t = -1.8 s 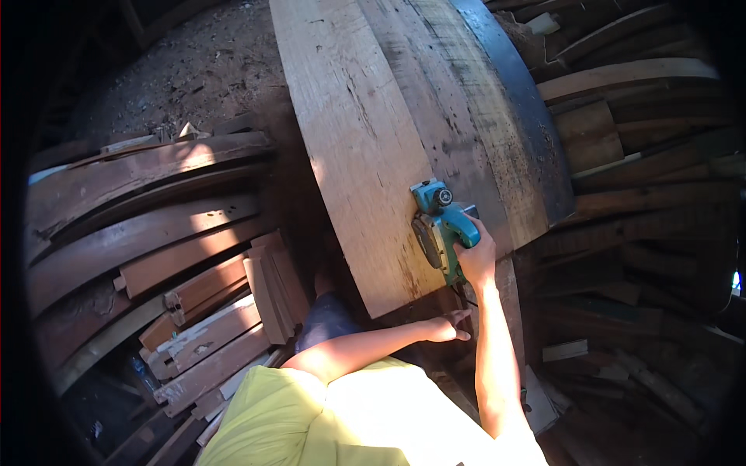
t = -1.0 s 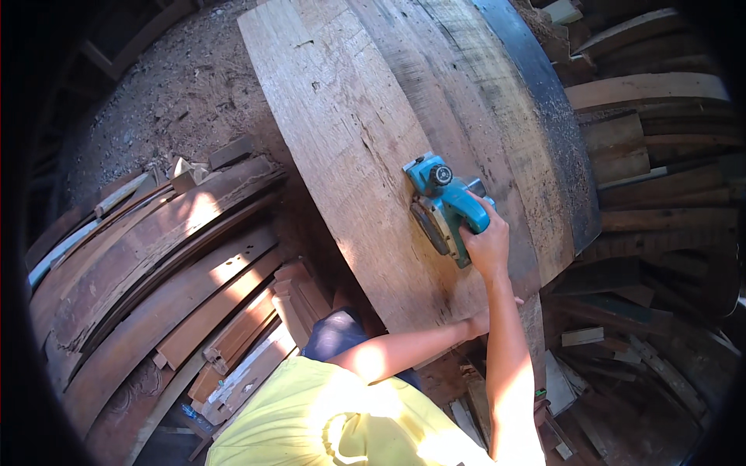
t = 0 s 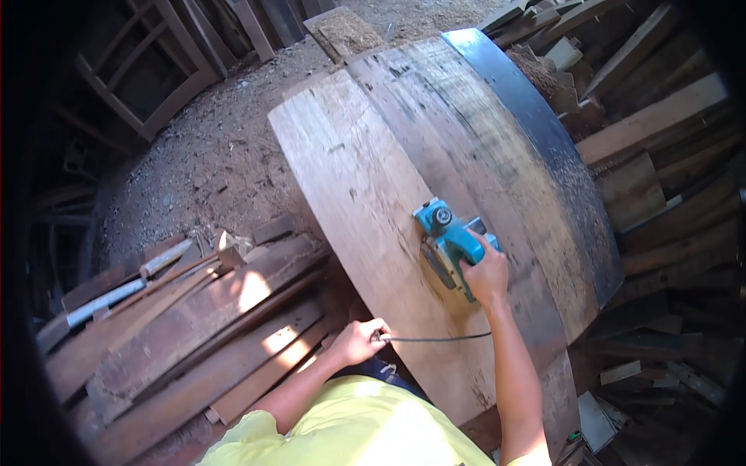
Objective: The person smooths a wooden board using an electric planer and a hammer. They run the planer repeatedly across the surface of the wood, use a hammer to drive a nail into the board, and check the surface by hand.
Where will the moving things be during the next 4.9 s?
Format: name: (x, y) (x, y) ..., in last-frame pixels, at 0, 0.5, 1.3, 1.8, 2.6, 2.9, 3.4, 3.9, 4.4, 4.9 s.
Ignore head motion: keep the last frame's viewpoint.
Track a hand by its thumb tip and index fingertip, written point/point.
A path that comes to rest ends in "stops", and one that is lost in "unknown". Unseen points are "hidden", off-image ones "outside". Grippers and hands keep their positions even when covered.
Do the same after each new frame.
teal electric planer: (451, 247) (366, 115) (341, 89) (487, 309) (435, 213) (395, 153) (336, 67) (442, 229) (441, 252) (442, 247)
black power cord: (437, 339) (356, 211) (336, 182) (436, 367) (402, 296) (382, 261) (345, 192) (391, 245) stops
left hand: (387, 343)/(388, 335) (329, 243)/(328, 245) (317, 230)/(312, 236) (387, 365)/(390, 359) (346, 313)/(340, 314) (336, 290)/(331, 296) (323, 259)/(331, 265) (306, 195)/(317, 198) (360, 111)/(361, 90) (355, 111)/(356, 90)
right hand: (462, 260)/(469, 231) (371, 126)/(378, 103) (353, 91)/(360, 85) (496, 334)/(505, 305) (445, 237)/(452, 206) (405, 171)/(412, 144) (339, 65)/(348, 61) (445, 252)/(459, 244) (443, 263)/(457, 265) (441, 261)/(457, 260)

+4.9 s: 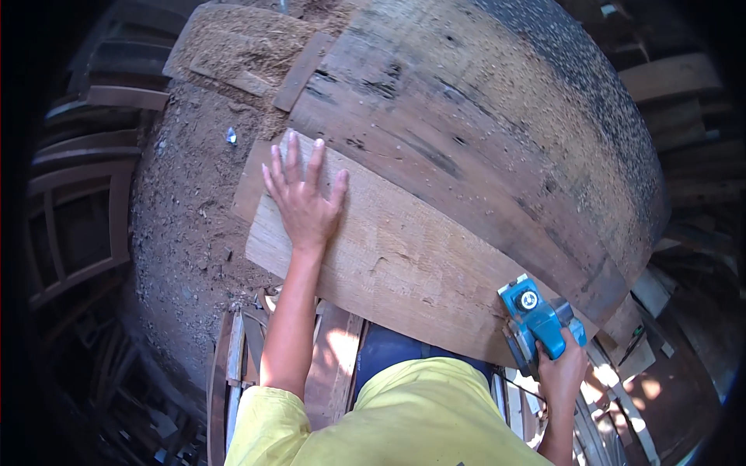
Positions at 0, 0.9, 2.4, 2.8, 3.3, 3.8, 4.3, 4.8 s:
teal electric planer: (537, 323) (532, 339) (593, 348) (592, 343) (562, 325) (518, 276) (341, 179) (464, 235)
left hand: (343, 172)/(322, 140) (479, 268)/(486, 235) (559, 331)/(571, 302) (550, 336)/(560, 309) (445, 284)/(425, 267) (335, 243)/(295, 242) (350, 251)/(308, 249) (345, 246)/(305, 245)
right hand: (542, 345)/(555, 339) (526, 363)/(537, 354) (592, 363)/(594, 360) (584, 364)/(592, 356) (564, 345)/(572, 335) (534, 294)/(538, 269) (352, 167)/(341, 135) (491, 247)/(487, 215)

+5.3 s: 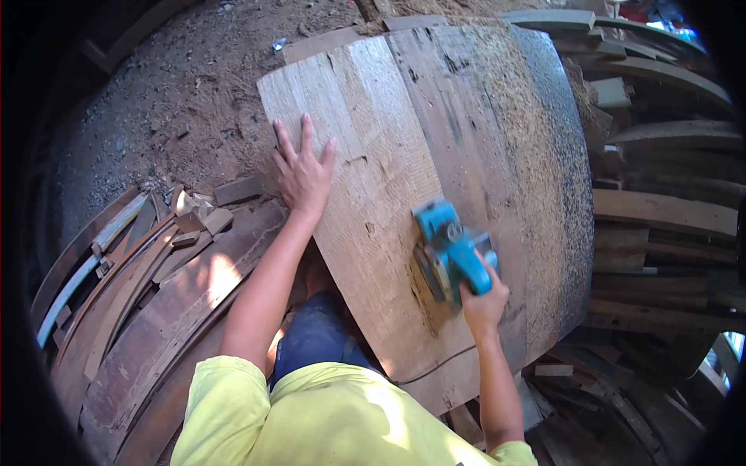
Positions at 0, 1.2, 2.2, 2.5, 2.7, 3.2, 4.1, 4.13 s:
teal electric planer: (451, 253) (470, 313) (427, 305) (394, 206) (364, 126) (365, 120) (445, 349) (442, 343)
black power cord: (437, 367) (437, 367) (437, 367) (410, 340) (397, 290) (367, 281) (418, 411) (417, 407)
left hand: (332, 142)/(306, 114) (376, 157)/(376, 124) (311, 272)/(302, 255) (369, 366)/(383, 360) (369, 349)/(370, 346) (330, 317)/(335, 315) (364, 377)/(367, 371) (360, 373)/(364, 367)
right hand: (464, 282)/(476, 251) (474, 335)/(484, 324) (430, 334)/(441, 329) (405, 228)/(419, 218) (379, 125)/(395, 115) (369, 112)/(396, 96) (451, 375)/(462, 357) (450, 368)/(460, 348)

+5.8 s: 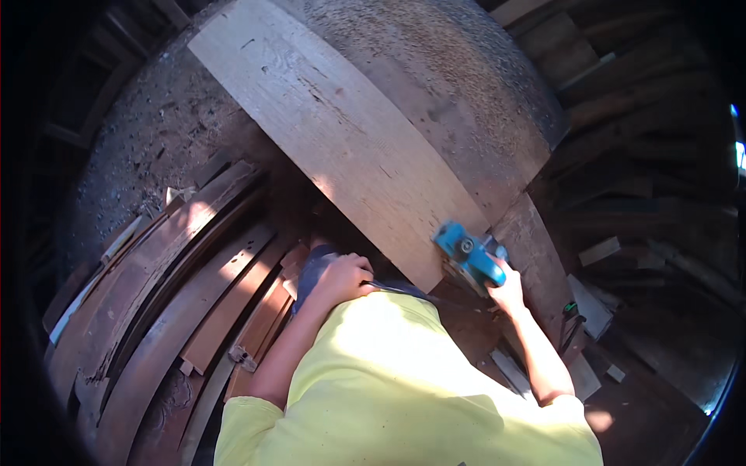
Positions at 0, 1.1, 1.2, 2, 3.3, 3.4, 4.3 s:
teal electric planer: (471, 256) (456, 287) (453, 285) (428, 206) (416, 143) (401, 130) (415, 199)
left hand: (373, 289)/(368, 281) (382, 149)/(393, 118) (383, 143)/(394, 112) (366, 126)/(371, 98) (289, 93)/(281, 74) (286, 93)/(280, 75) (373, 130)/(380, 103)
right hand: (484, 280)/(487, 253) (458, 294)/(463, 298) (453, 292)/(459, 296) (421, 220)/(433, 218) (429, 166)/(431, 130) (415, 152)/(415, 116) (419, 209)/(432, 215)

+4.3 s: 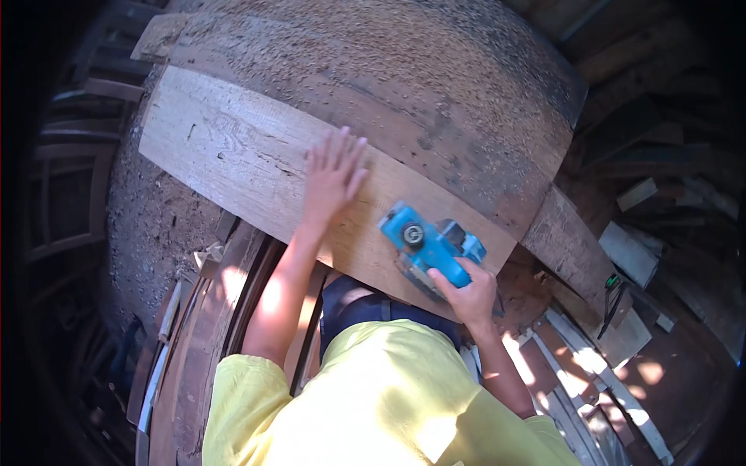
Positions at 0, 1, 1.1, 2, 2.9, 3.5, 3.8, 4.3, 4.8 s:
teal electric planer: (429, 250) (489, 220) stops
metal try square: (607, 311) (607, 311) (608, 313) (620, 327) (530, 125) (518, 63) (456, 51) (429, 1) outside
left hand: (365, 171)/(361, 138) (332, 178)/(342, 148) (300, 185)/(321, 167) (368, 169)/(370, 150) (278, 111)/(266, 115) (285, 117)/(272, 114) (285, 118)/(272, 116) (292, 118)/(277, 117) (296, 117)/(280, 118)
right hand: (433, 270)/(449, 265) (609, 290)/(610, 290) (595, 285)/(593, 288) (618, 333)/(615, 334) (526, 124)/(531, 127) (516, 60)/(521, 60) (450, 54)/(454, 55) (424, 1)/(430, 3) outside

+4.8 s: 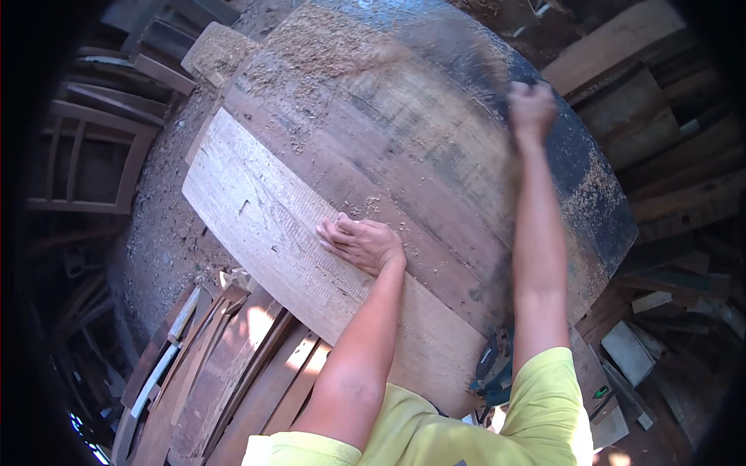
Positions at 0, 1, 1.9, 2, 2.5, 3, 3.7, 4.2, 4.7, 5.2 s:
metal try square: (511, 93) (500, 34) (506, 68) (473, 141) (619, 283) (597, 343) (575, 367) (583, 373) stops
left hand: (355, 222)/(338, 220) (365, 222)/(346, 216) (365, 221)/(344, 214) (364, 220)/(344, 214) (357, 217)/(341, 214) (341, 209)/(325, 208) (326, 201)/(309, 201) (328, 200)/(310, 199) (333, 206)/(317, 204) (334, 203)/(316, 205)
right hand: (521, 86)/(526, 90) (487, 32)/(497, 38) (507, 62)/(507, 69) (472, 139)/(469, 140) (623, 277)/(619, 282) (600, 338)/(597, 341) (557, 368)/(542, 373) (536, 277)/(545, 276) (569, 294)/(596, 294) (558, 295)/(588, 286)

